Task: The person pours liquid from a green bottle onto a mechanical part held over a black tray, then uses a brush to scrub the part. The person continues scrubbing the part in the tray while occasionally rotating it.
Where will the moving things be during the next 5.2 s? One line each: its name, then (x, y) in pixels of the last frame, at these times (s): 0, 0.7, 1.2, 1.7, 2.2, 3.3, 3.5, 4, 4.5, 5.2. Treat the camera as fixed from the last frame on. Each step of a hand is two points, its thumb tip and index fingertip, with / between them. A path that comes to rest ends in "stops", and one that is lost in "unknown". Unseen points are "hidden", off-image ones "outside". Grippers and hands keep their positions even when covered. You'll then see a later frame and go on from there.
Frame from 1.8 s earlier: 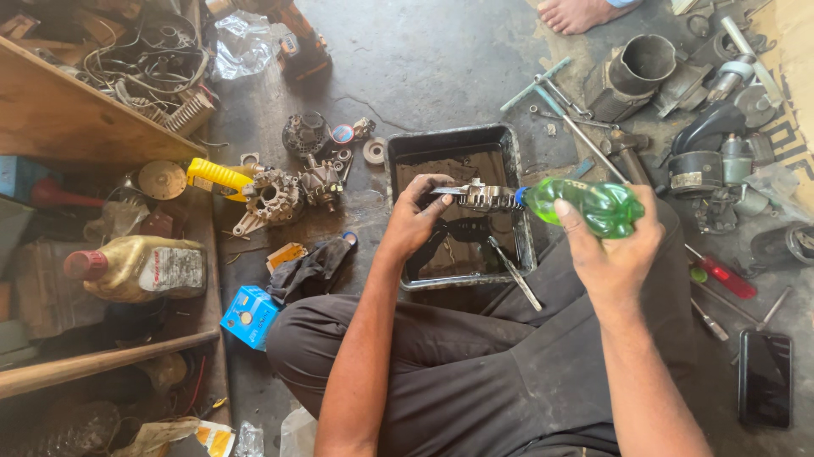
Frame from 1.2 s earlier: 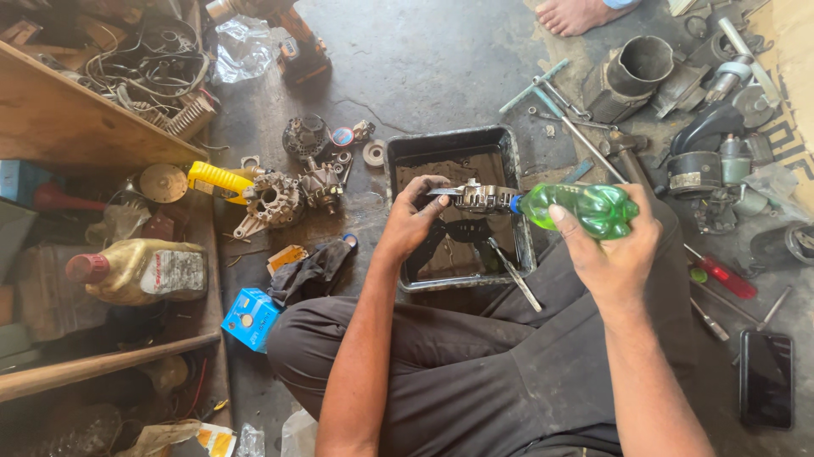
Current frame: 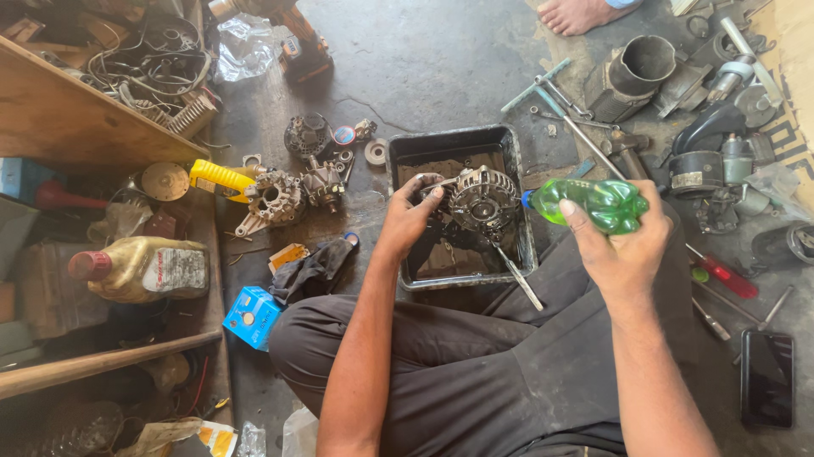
green plastic bottle with blue cap: (588, 204) (583, 205) (566, 212) (558, 212) (569, 209) (584, 203) (598, 195) (599, 190) (584, 203) (569, 213)
round metal alternator end housing: (481, 199) (474, 200) (474, 201) (477, 210) (481, 211) (461, 203) (460, 211) (445, 211) (481, 216) (489, 224)
left hand: (441, 190)/(444, 181) (432, 190)/(435, 188) (432, 190)/(434, 188) (442, 197)/(443, 196) (441, 198)/(443, 195) (443, 211)/(442, 194) (443, 219)/(452, 203) (436, 211)/(415, 186) (434, 190)/(441, 193) (444, 192)/(457, 196)
right hand: (569, 204)/(599, 194) (563, 205)/(593, 193) (546, 217)/(572, 195) (540, 215)/(568, 199) (549, 208)/(577, 194) (563, 201)/(594, 191) (594, 195)/(609, 177) (606, 186)/(610, 172) (565, 208)/(592, 188) (547, 217)/(574, 199)

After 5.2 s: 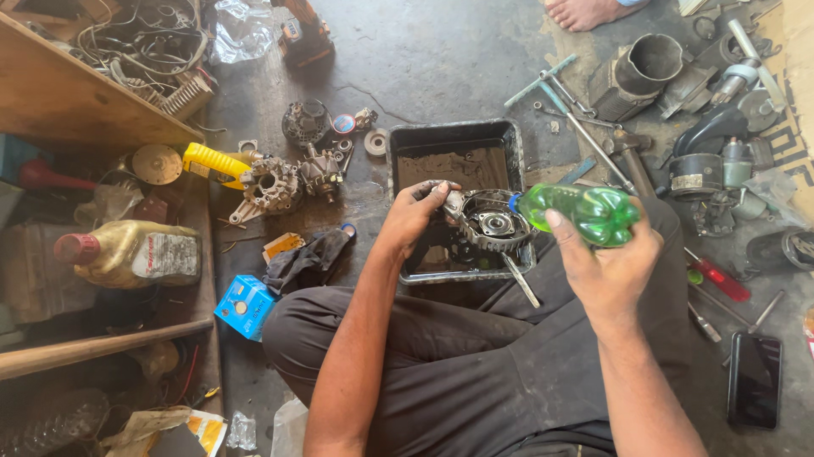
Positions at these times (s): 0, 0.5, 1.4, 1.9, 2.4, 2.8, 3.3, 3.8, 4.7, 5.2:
green plastic bottle with blue cap: (576, 212) (586, 206) (580, 209) (577, 210) (562, 218) stops
round metal alternator end housing: (491, 220) (490, 220) (477, 215) (475, 216) (488, 203) (496, 204) (498, 215) (499, 220) (496, 218) (493, 222)
left hand: (446, 186)/(459, 190) (448, 186)/(454, 190) (443, 185)/(444, 178) (453, 198)/(450, 180) (448, 200)/(454, 179) (455, 199)/(456, 178) (463, 203)/(468, 183) (467, 205)/(476, 187) (466, 204)/(467, 180) (459, 193)/(465, 180)
right hand: (554, 215)/(582, 197) (563, 205)/(592, 196) (558, 211)/(586, 200) (553, 212)/(580, 199) (540, 222)/(566, 202) (538, 230)/(562, 211) (539, 222)/(571, 213) stops

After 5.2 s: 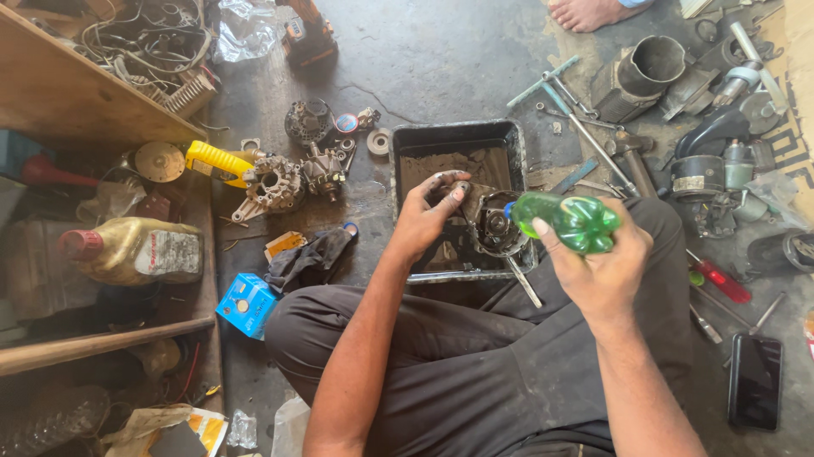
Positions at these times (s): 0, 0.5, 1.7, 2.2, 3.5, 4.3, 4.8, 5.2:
green plastic bottle with blue cap: (565, 221) (564, 226) (536, 244) (540, 237) (573, 212) (583, 212) stops
round metal alternator end housing: (495, 221) (491, 226) (479, 207) (476, 208) (476, 226) (470, 220) stops
left hand: (461, 192)/(467, 179) (449, 183)/(461, 175) (429, 173)/(435, 162) (434, 173)/(437, 160) (435, 181)/(439, 179) (426, 176)/(431, 168) stops
right hand: (542, 223)/(571, 209) (539, 228)/(570, 212) (511, 248)/(537, 228) (517, 241)/(540, 222) (549, 213)/(577, 196) (561, 212)/(584, 202) stops

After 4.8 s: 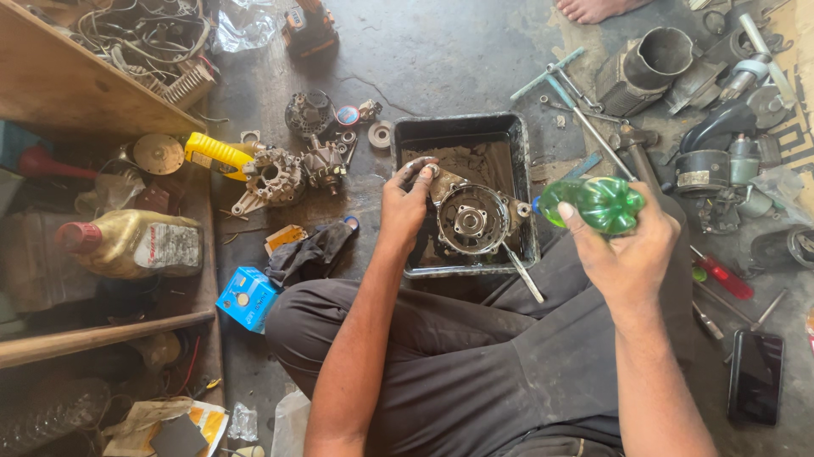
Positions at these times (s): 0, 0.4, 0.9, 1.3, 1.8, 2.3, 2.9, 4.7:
green plastic bottle with blue cap: (589, 206) (590, 207) (590, 211) (598, 207) (589, 215) (591, 217) (584, 212) (559, 221)
round metal alternator end housing: (471, 216) (472, 218) (466, 210) (467, 213) (460, 223) (460, 222) (473, 233) (482, 232)
left hand: (430, 170)/(435, 162) (431, 173)/(438, 164) (420, 176)/(429, 173) (424, 171)/(432, 165) (432, 164)/(444, 154) (434, 163)/(445, 152) (448, 174)/(457, 167) (451, 178)/(458, 172)
right hand: (566, 205)/(594, 202) (566, 206)/(592, 195) (566, 216)/(594, 194) (577, 211)/(604, 195) (570, 223)/(593, 196) (570, 227)/(588, 201) (565, 216)/(590, 191) (537, 228)/(559, 211)

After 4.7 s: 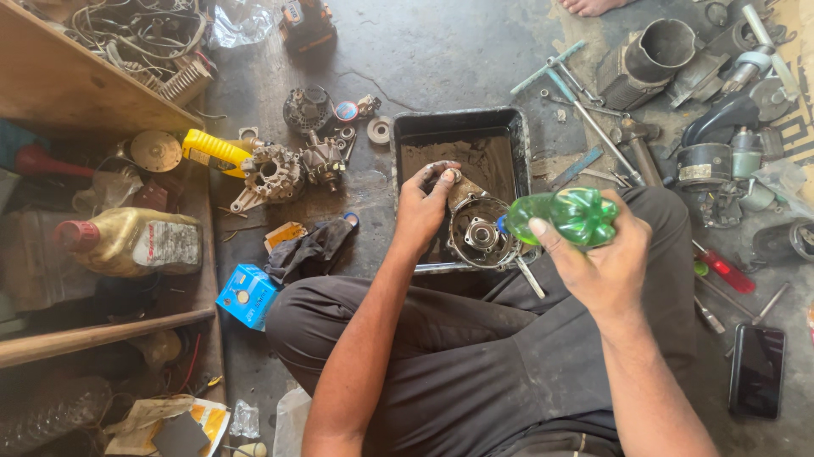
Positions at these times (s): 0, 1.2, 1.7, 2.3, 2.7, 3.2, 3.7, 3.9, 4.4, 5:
green plastic bottle with blue cap: (561, 217) (550, 227) (565, 217) (565, 219) (552, 229) (559, 218) (571, 211) (570, 212) (555, 222) (529, 237)
right hand: (538, 224)/(561, 207) (529, 234)/(546, 214) (543, 221)/(565, 205) (541, 223)/(567, 208) (530, 232)/(556, 216) (537, 221)/(565, 208) (549, 211)/(575, 204) (547, 213)/(572, 206) (532, 225)/(554, 213) (509, 246)/(523, 225)

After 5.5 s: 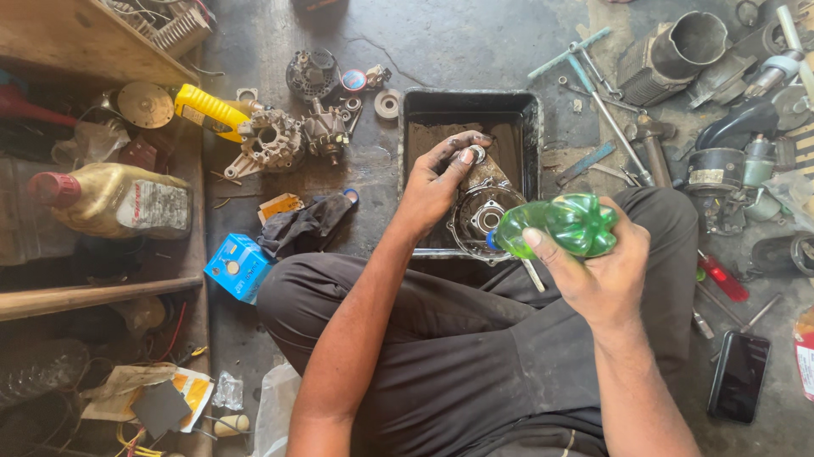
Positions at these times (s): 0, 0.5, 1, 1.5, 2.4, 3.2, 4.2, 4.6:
green plastic bottle with blue cap: (556, 227) (548, 227) (559, 218) (584, 208) (637, 206) (588, 206) (665, 150) (615, 145)
round metal alternator end housing: (488, 216) (491, 216) (499, 226) (501, 231) (489, 106) (455, 22) (484, 17) (484, 17)
left hand: (471, 154)/(484, 143) (472, 156)/(484, 143) (481, 165)/(492, 154) (482, 169)/(494, 160) (505, 80)/(510, 60) (453, 15)/outside (345, 149)/(320, 137) (313, 143)/(289, 122)
right hand: (532, 234)/(554, 213) (526, 232)/(547, 212) (537, 223)/(562, 204) (562, 207)/(589, 195) (650, 201)/(634, 193) (603, 201)/(587, 199) (677, 135)/(649, 142) (617, 127)/(603, 133)

